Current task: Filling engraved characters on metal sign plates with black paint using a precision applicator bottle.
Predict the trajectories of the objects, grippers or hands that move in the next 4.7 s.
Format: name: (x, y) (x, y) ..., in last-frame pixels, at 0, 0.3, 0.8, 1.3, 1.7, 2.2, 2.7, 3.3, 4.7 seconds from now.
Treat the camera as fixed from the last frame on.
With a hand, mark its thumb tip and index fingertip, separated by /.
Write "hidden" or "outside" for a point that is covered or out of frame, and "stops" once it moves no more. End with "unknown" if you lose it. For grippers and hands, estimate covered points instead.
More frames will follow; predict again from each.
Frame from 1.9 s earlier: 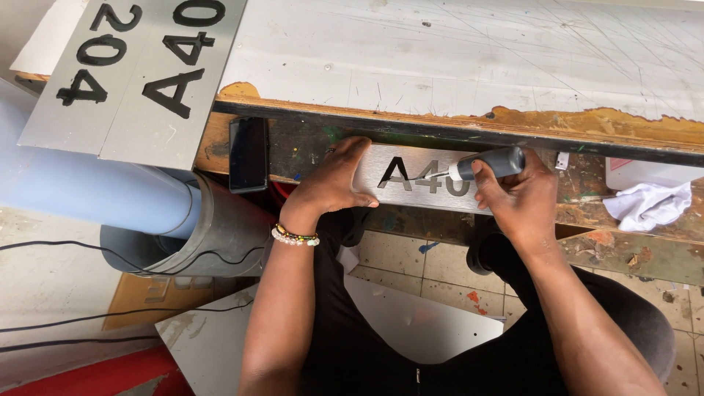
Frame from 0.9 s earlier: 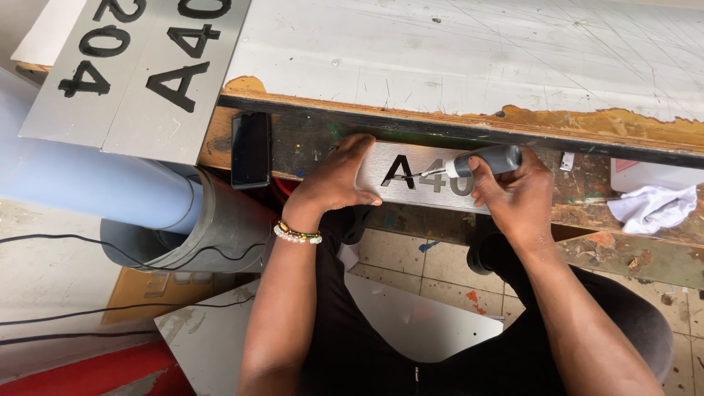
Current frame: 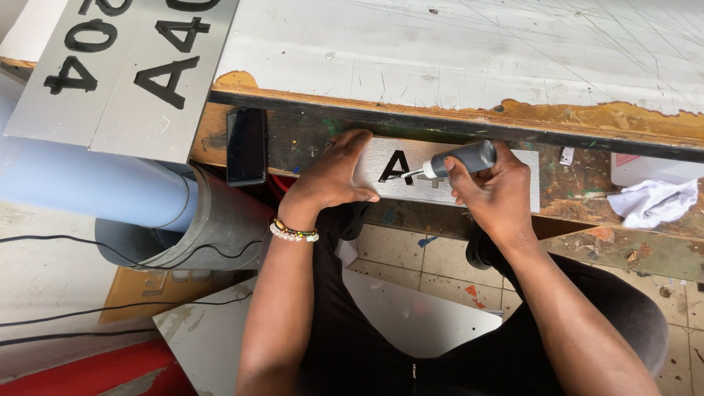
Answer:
black paint applicator bottle: (459, 161) (458, 162) (478, 157) (486, 154) (495, 161) (512, 157) (507, 152) (515, 147) (524, 161)
right hand: (449, 161)/(461, 166) (448, 161)/(459, 166) (468, 154)/(476, 162) (478, 151)/(485, 163) (484, 156)/(485, 173) (502, 150)/(502, 184) (498, 143)/(497, 184) (516, 143)/(509, 179) (511, 156)/(517, 199)

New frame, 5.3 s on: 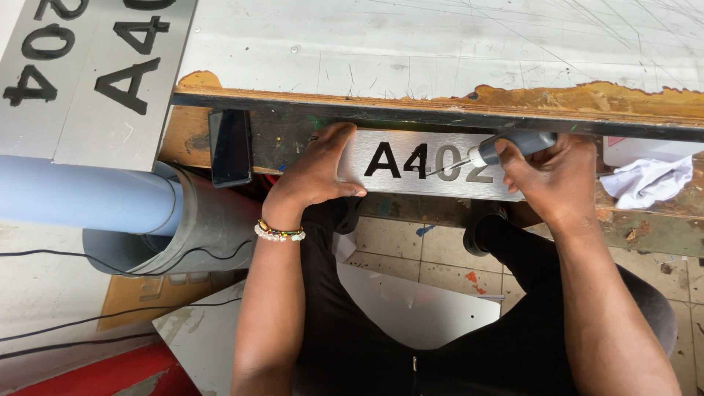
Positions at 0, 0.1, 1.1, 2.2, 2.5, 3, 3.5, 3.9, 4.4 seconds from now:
black paint applicator bottle: (512, 147) (514, 145) (498, 143) (528, 141) (527, 139) (527, 136) (530, 137) (540, 141) (553, 148)
right hand: (499, 142)/(506, 183) (501, 139)/(507, 182) (485, 137)/(493, 177) (526, 132)/(526, 164) (529, 132)/(530, 164) (535, 131)/(534, 158) (543, 135)/(538, 154) (547, 136)/(542, 171) (541, 137)/(542, 176)

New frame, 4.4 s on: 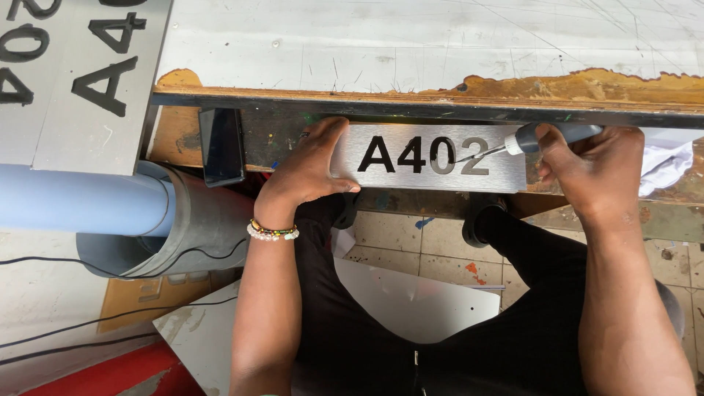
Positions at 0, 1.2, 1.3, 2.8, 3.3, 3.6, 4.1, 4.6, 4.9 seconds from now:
black paint applicator bottle: (549, 136) (523, 135) (522, 133) (530, 127) (540, 131) (532, 129) (537, 130) (552, 129) (554, 129)
right hand: (537, 126)/(538, 166) (515, 125)/(518, 170) (513, 123)/(518, 169) (545, 127)/(539, 150) (540, 120)/(540, 142) (540, 124)/(537, 157) (545, 124)/(542, 149) (564, 121)/(562, 140) (570, 128)/(563, 145)

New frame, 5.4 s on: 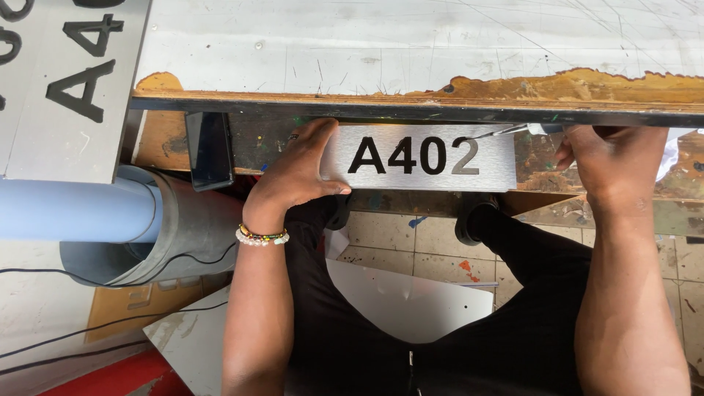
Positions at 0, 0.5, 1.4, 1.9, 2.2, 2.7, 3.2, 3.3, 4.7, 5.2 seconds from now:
black paint applicator bottle: (553, 129) (569, 133) (563, 137) (560, 141) (575, 141) (584, 142) (577, 140) (569, 140) (579, 137) (591, 138)
left hand: (346, 193)/(338, 128) (345, 195)/(338, 129) (346, 195)/(338, 130) (345, 194)/(336, 126) (345, 194)/(336, 128) (347, 194)/(336, 127) (346, 194)/(337, 128) (346, 195)/(336, 128) (368, 200)/(360, 120) (373, 197)/(374, 124)
right hand: (570, 125)/(564, 148) (574, 124)/(568, 151) (560, 129)/(549, 145) (551, 131)/(550, 160) (566, 130)/(566, 165) (577, 129)/(578, 167) (569, 129)/(566, 143) (561, 127)/(561, 160) (586, 132)/(581, 160) (603, 119)/(600, 143)

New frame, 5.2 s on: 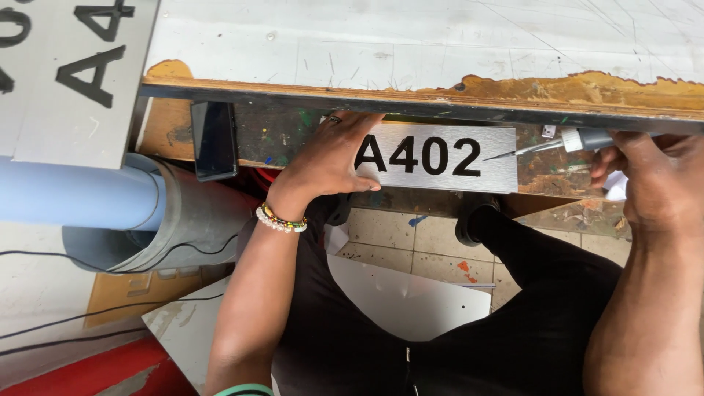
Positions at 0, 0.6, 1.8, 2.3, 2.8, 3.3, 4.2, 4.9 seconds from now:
black paint applicator bottle: (600, 139) (621, 136) (522, 170) (525, 168) (529, 171) (527, 166) (547, 130) (434, 128)
metal sign plate A402: (419, 156) (384, 152) (186, 184) (208, 70) (210, 47) (194, 59) (186, 77) (186, 77)
left hand: (377, 191)/(382, 117) (343, 210)/(319, 112) (213, 284)/(49, 199) (267, 118)/(81, 52) (273, 93)/outside (218, 163)/(239, 163) (365, 196)/(352, 107) (350, 194)/(337, 119)
right hand: (612, 120)/(608, 144) (651, 123)/(618, 149) (527, 194)/(522, 160) (530, 194)/(526, 160) (529, 198)/(527, 165) (530, 191)/(526, 156) (552, 128)/(552, 134) (423, 128)/(426, 138)

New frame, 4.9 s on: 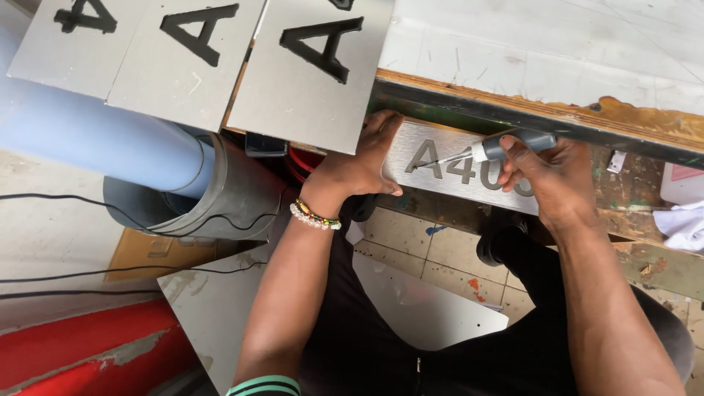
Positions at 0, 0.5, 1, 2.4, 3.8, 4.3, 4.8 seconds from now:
black paint applicator bottle: (513, 145) (505, 144) (507, 140) (512, 135) (539, 162) (541, 163) (516, 152)
right hand: (501, 142)/(500, 154) (491, 141)/(488, 152) (495, 135)/(491, 151) (515, 130)/(513, 163) (520, 158)/(524, 169) (521, 162)/(530, 172) (497, 152)/(503, 157)

